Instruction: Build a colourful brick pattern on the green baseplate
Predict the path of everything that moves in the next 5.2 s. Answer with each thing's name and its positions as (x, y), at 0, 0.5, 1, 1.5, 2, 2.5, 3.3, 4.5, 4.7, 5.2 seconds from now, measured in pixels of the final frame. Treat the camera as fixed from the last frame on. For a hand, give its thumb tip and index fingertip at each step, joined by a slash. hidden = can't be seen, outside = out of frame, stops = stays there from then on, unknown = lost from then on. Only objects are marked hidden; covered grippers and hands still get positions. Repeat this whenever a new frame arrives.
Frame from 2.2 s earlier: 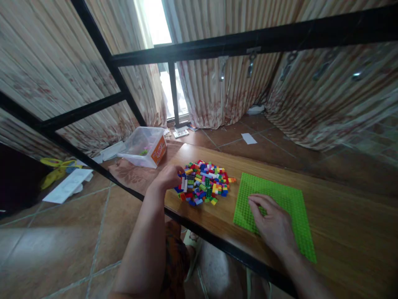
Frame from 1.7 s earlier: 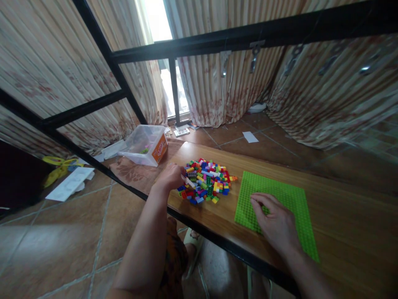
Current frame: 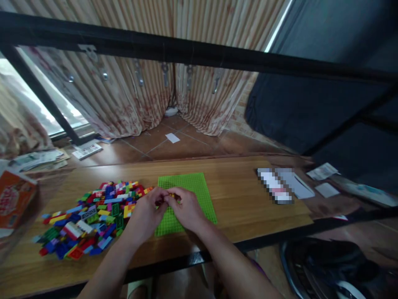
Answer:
yellow brick: (175, 197) (175, 192) (178, 192) (187, 187) (189, 188) (184, 196) (184, 194) (184, 193) stops
right hand: (165, 197)/(161, 195) (174, 194)/(171, 191) (180, 192)/(175, 189) (189, 189)/(184, 187) (190, 190)/(187, 188) (186, 196)/(183, 194) (185, 195)/(182, 194) (186, 195)/(184, 191) (186, 194)/(184, 192) (187, 191)/(185, 191)

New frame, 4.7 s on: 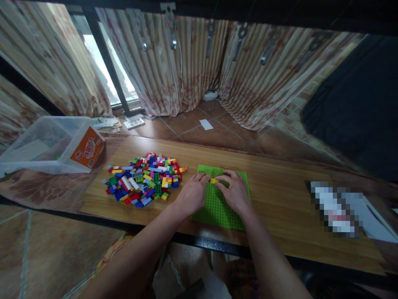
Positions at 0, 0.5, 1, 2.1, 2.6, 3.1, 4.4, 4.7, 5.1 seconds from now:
left hand: (203, 190)/(211, 178) (202, 189)/(208, 177) (203, 190)/(208, 179) (206, 187)/(210, 182) (202, 191)/(211, 178) (195, 180)/(202, 174) (134, 181)/(138, 174) (134, 180)/(139, 175) (162, 173)/(163, 177)
right hand: (217, 182)/(215, 179) (219, 179)/(217, 179) (215, 179)/(213, 178) (214, 179)/(213, 178) (215, 180)/(213, 176) (212, 178)/(211, 178) (213, 179)/(213, 178) (213, 180)/(213, 179) (205, 181)/(203, 177)

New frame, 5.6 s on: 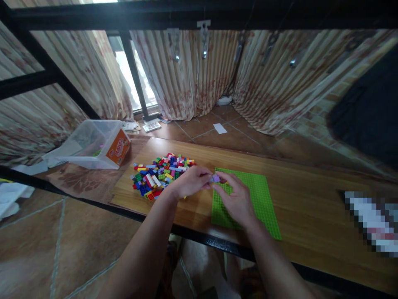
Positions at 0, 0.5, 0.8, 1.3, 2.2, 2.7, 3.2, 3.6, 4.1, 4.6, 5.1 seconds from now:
small purple brick: (216, 178) (224, 178) (243, 180) (236, 182) stops
grey brick: (211, 180) (220, 178) (218, 176) (218, 176) (219, 183) (219, 185) (218, 184) (218, 186) (218, 186) (217, 182) (229, 180)
left hand: (214, 179)/(213, 186) (220, 180)/(220, 186) (217, 176)/(215, 186) (216, 178)/(216, 186) (215, 182)/(219, 188) (215, 184)/(220, 187) (215, 184)/(217, 189) (215, 185)/(217, 186) (214, 186)/(217, 187) (214, 183)/(218, 185) (225, 180)/(230, 179)
right hand: (215, 185)/(214, 174) (230, 180)/(224, 176) (243, 180)/(238, 177) (237, 183)/(236, 179) (236, 182)/(235, 183) (236, 183)/(234, 182) (241, 178)/(238, 176) (230, 178)/(234, 178) (229, 179)/(234, 178) (238, 175)/(236, 176) (232, 185)/(228, 175)

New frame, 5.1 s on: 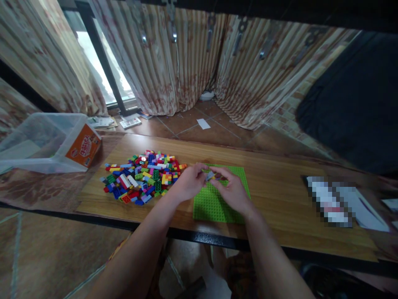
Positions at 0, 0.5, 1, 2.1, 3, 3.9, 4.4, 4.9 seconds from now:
grey brick: (210, 174) (225, 173) (224, 177) (227, 176) (226, 175) (222, 179) stops
left hand: (206, 174)/(211, 173) (205, 174)/(210, 172) (204, 178)/(208, 173) (217, 187)/(224, 178) (216, 187)/(223, 178) (199, 174)/(205, 168) (212, 186)/(215, 177) (204, 181)/(207, 172)
right hand: (213, 180)/(208, 169) (226, 176)/(225, 173) (226, 178)/(225, 174) (228, 174)/(228, 175) (227, 175)/(227, 177) (222, 173)/(221, 170) (217, 178)/(215, 177) (215, 178)/(214, 176)

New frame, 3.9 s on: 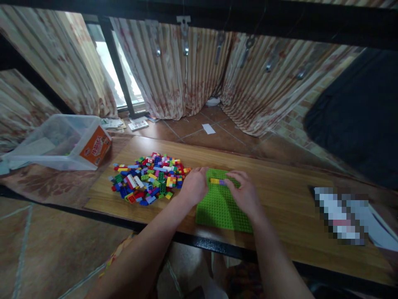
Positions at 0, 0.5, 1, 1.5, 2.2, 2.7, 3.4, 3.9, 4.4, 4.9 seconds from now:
left hand: (203, 179)/(210, 172) (216, 191)/(219, 182) (208, 186)/(211, 177) (166, 173)/(160, 172) (159, 175)/(160, 170) (160, 172)/(162, 170) (210, 184)/(211, 179) (206, 184)/(211, 180) (206, 185)/(212, 183) (210, 190)/(212, 183)
right hand: (227, 179)/(225, 176) (221, 183)/(219, 183) (219, 183)/(218, 182) (220, 180)/(219, 180) (221, 179)/(219, 180) (222, 178)/(220, 179) (210, 190)/(208, 182) (217, 190)/(215, 183) (215, 190)/(215, 182) (219, 184)/(218, 183)

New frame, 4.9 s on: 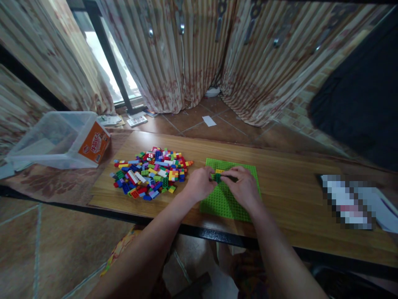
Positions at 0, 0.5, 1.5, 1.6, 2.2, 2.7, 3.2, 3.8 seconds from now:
left hand: (213, 182)/(214, 175) (215, 181)/(214, 180) (215, 181)/(217, 183) (215, 181)/(217, 182) (208, 177)/(212, 173) (214, 181)/(214, 170) (216, 181)/(216, 174) (227, 191)/(220, 172)
right hand: (222, 176)/(220, 175) (221, 177)/(219, 177) (221, 178)/(216, 178) (221, 177)/(216, 177) (228, 171)/(227, 169) (218, 177)/(225, 169) (218, 178)/(224, 169) (236, 170)/(229, 167)

